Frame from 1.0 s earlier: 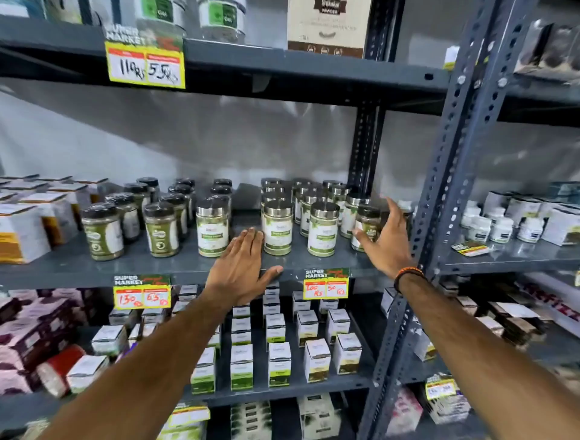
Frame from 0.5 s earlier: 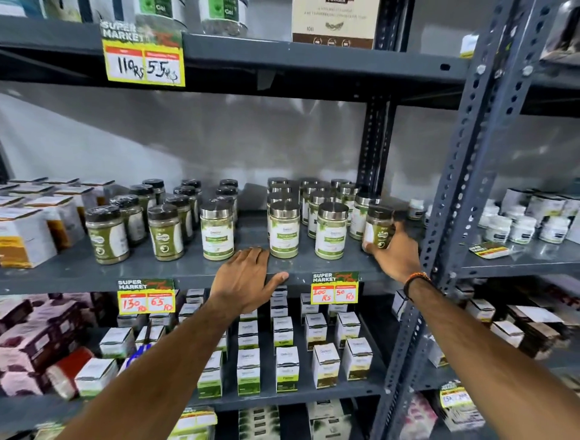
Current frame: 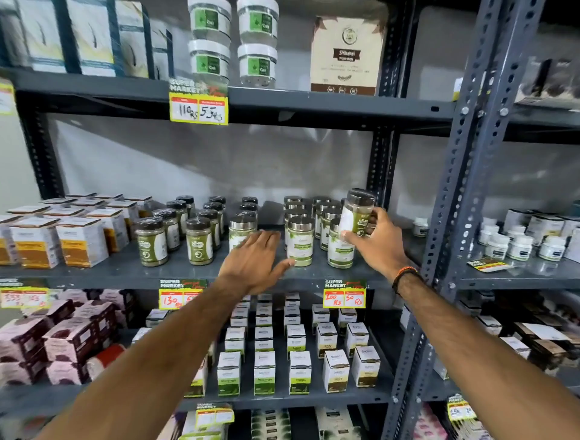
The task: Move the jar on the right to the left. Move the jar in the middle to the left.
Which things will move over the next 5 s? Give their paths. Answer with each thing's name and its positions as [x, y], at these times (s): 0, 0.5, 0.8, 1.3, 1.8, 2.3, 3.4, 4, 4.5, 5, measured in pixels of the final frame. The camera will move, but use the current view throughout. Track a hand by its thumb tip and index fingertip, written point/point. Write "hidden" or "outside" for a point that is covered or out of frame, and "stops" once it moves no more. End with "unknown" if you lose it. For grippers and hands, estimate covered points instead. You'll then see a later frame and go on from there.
green-label jar with dark lid: [356, 214] [236, 236] [215, 248] stops
white-label jar with silver lid: [242, 232] [242, 232] [242, 232] [242, 232] [242, 232] [245, 236] [380, 222] [379, 247] [377, 244] [382, 242]
left hand: [293, 258]/[275, 233] [163, 244]/[151, 218] [136, 265]/[119, 248] [144, 272]/[132, 258] [143, 272]/[133, 258] [144, 273]/[133, 257] [293, 257]/[274, 233] [292, 278]/[276, 256] stops
right hand: [343, 234]/[363, 212] [224, 252]/[245, 224] [201, 268]/[221, 245] [200, 268]/[219, 245] [211, 273]/[223, 251] [232, 259]/[252, 238] [366, 237]/[384, 222] [369, 264]/[383, 249] [365, 265]/[385, 251] [370, 263]/[383, 253]

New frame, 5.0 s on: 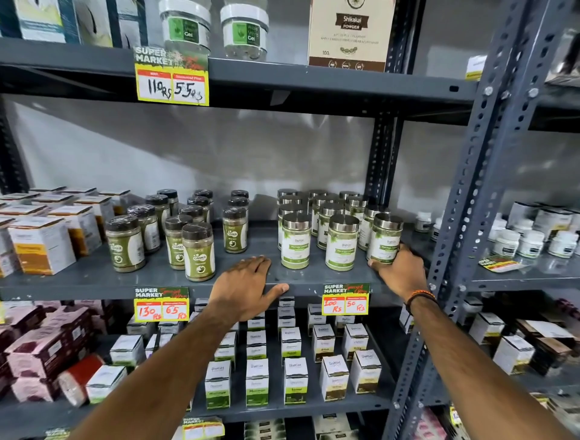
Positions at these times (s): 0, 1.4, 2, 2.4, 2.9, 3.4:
green-label jar with dark lid: [198, 251] [198, 251] [198, 251] [199, 250] [232, 245] [230, 240]
left hand: [286, 285]/[265, 258] [243, 221]/[221, 179] [112, 269]/[91, 248] [120, 278]/[106, 262] stops
right hand: [371, 263]/[386, 252] [272, 240]/[294, 215] [181, 274]/[221, 239] [182, 275]/[202, 259] [213, 272]/[236, 262] [212, 263]/[234, 260]

